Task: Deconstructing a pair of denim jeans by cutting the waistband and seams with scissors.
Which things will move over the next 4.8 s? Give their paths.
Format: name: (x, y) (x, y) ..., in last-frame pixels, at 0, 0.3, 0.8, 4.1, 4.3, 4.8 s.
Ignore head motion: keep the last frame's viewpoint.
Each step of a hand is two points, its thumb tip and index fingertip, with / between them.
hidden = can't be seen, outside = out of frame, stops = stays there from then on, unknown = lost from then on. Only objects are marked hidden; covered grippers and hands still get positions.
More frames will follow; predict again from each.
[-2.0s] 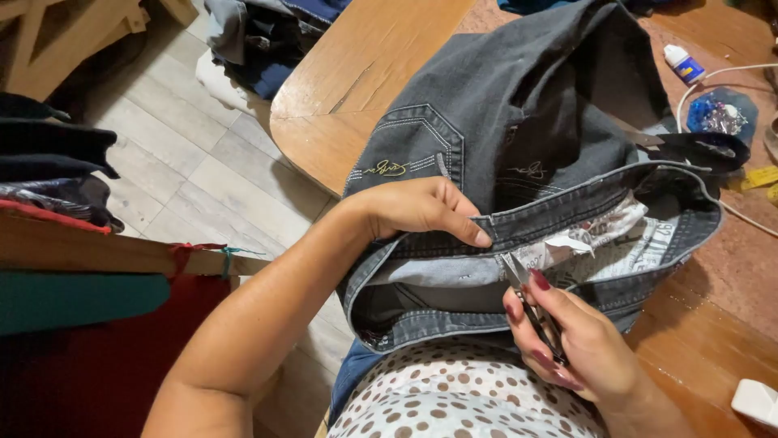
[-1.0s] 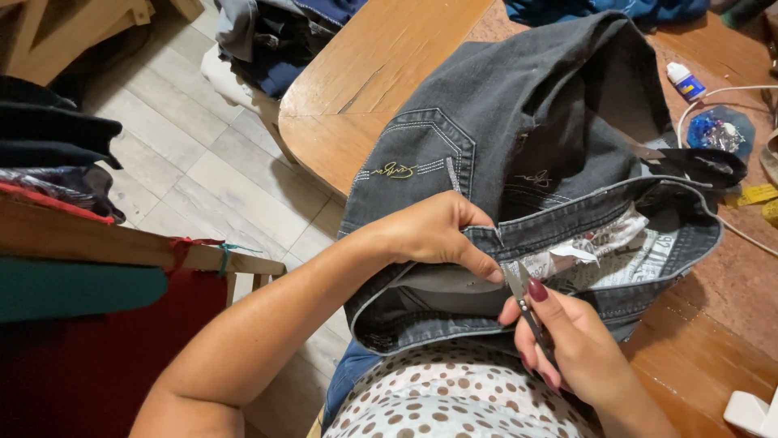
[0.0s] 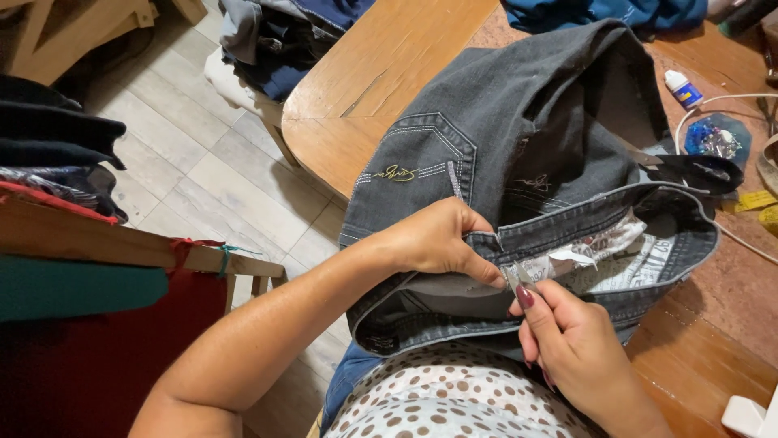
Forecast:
dark grey denim jeans: (525, 190) (527, 192) (528, 192) (540, 202) stops
small metal thread snips: (520, 292) (519, 285) (530, 287) (718, 309) stops
large black-handled scissors: (684, 169) (684, 169) (684, 169) (565, 364) (566, 363) (550, 333)
left hand: (502, 283)/(494, 271) (502, 280)/(495, 274) (496, 285)/(496, 274) (497, 250)/(471, 267) (498, 258)/(492, 268) (497, 272)/(502, 272)
right hand: (525, 294)/(515, 323) (526, 285)/(514, 315) (530, 294)/(520, 317) (578, 406)/(558, 412) (577, 403)/(558, 411) (541, 380)/(534, 385)

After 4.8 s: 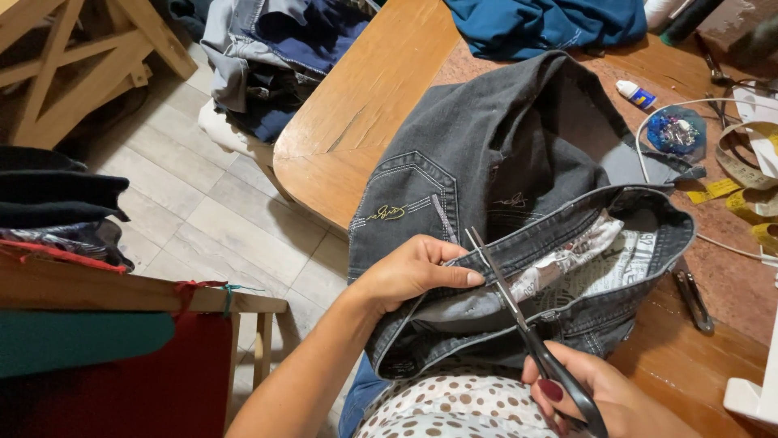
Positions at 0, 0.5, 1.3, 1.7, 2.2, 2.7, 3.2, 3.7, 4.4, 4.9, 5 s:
dark grey denim jeans: (511, 213) (510, 213) (513, 214) (509, 225) (507, 233) (498, 220) (509, 215) stops
large black-handled scissors: (526, 331) (524, 332) (527, 338) outside (673, 194) (682, 188) stops
right hand: (535, 382)/(531, 388) (526, 376)/(541, 387) (529, 386)/(542, 393) (731, 320)/(734, 302) (696, 235)/(705, 228) (621, 237)/(625, 202) (569, 294)/(567, 289) (558, 290)/(573, 283) (555, 265)/(558, 261) (558, 282)/(571, 274) (558, 284)/(574, 279)

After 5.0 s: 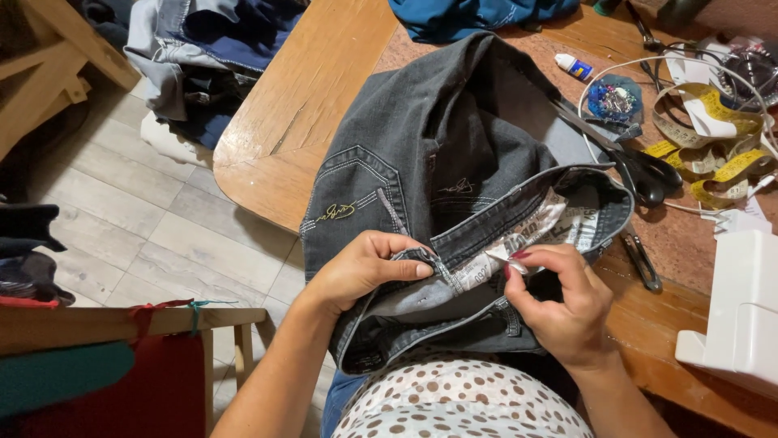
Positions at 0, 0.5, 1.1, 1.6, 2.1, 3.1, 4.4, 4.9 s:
dark grey denim jeans: (457, 204) (452, 204) (446, 202) (451, 200) (456, 203) (450, 208) (469, 163) (452, 189)
left hand: (429, 271)/(438, 264) (427, 273)/(435, 264) (438, 286)/(448, 276) (435, 273)/(447, 259) (376, 274)/(378, 270) (441, 237)/(439, 259) outside (264, 192)/(254, 196)
right hand: (510, 267)/(524, 261) (521, 281)/(525, 282) (484, 269)/(456, 236) (502, 232)/(484, 238) (515, 214)/(531, 182) (463, 239)/(468, 251) (651, 277)/(651, 278) (631, 246)/(657, 237)

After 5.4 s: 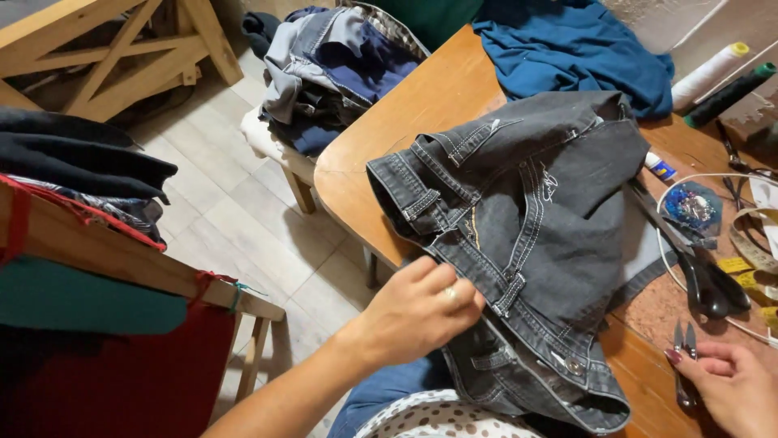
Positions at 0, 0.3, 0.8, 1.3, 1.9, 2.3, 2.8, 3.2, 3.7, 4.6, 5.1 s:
small metal thread snips: (686, 363) (716, 327) (535, 323) (550, 333) (504, 305) (503, 303) (472, 266) (461, 267) (453, 266) (465, 265) (449, 281)
left hand: (479, 300)/(472, 300) (442, 350)/(440, 331) (444, 227)/(446, 235) (492, 278)/(470, 280) (468, 291)/(443, 297) (480, 272)/(474, 276) (472, 267)/(453, 282) (471, 266)/(472, 269) (475, 268)/(453, 279) (494, 274)/(488, 272) (483, 263)/(477, 264)
right hand: (671, 354)/(699, 354) (691, 322)/(704, 315) (549, 348)/(527, 300) (551, 373)/(542, 334) (502, 332)/(499, 311) (495, 324)/(494, 318) (498, 293)/(507, 297) (499, 294)/(510, 298) (497, 291)/(516, 299) (510, 269)/(511, 277) (503, 294)/(515, 300)

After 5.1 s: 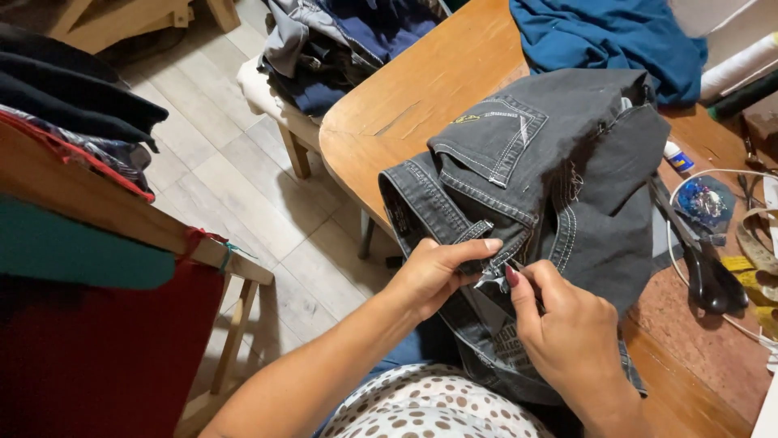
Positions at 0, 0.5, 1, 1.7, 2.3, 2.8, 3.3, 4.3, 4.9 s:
small metal thread snips: (517, 269) (514, 264) (513, 264) (517, 296) (528, 271) (506, 268) (506, 266) (550, 280) (513, 261)
left hand: (499, 246)/(492, 246) (499, 247)/(489, 245) (500, 249)/(488, 246) (501, 246)/(490, 248) (494, 246)/(493, 244) (470, 256)/(471, 260) (467, 253)/(470, 257) (503, 245)/(500, 239) (497, 241)/(484, 248)
right hand: (515, 280)/(526, 287) (513, 275)/(528, 285) (515, 274)/(531, 285) (486, 290)/(508, 311) (524, 280)/(531, 282) (508, 280)/(524, 285) (503, 278)/(520, 281) (536, 286)/(540, 284) (514, 272)/(529, 278)

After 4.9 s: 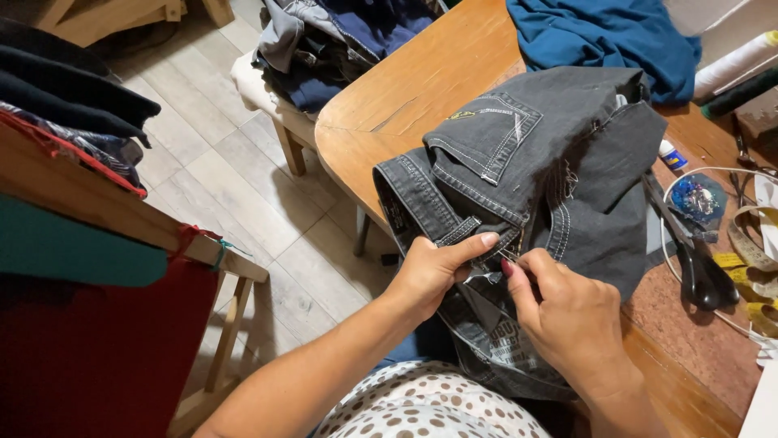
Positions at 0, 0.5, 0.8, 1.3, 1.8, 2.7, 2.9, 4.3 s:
left hand: (495, 238)/(482, 246) (496, 241)/(489, 238) (495, 240)/(477, 247) (495, 239)/(478, 248) (494, 240)/(486, 243) (494, 238)/(486, 245) (492, 236)/(482, 248) (482, 244)/(461, 251)
right hand: (511, 269)/(526, 275) (511, 271)/(533, 284) (510, 270)/(531, 281) (507, 265)/(516, 278) (511, 271)/(530, 277) (503, 260)/(510, 279) (499, 253)/(511, 277) (503, 272)/(524, 285)

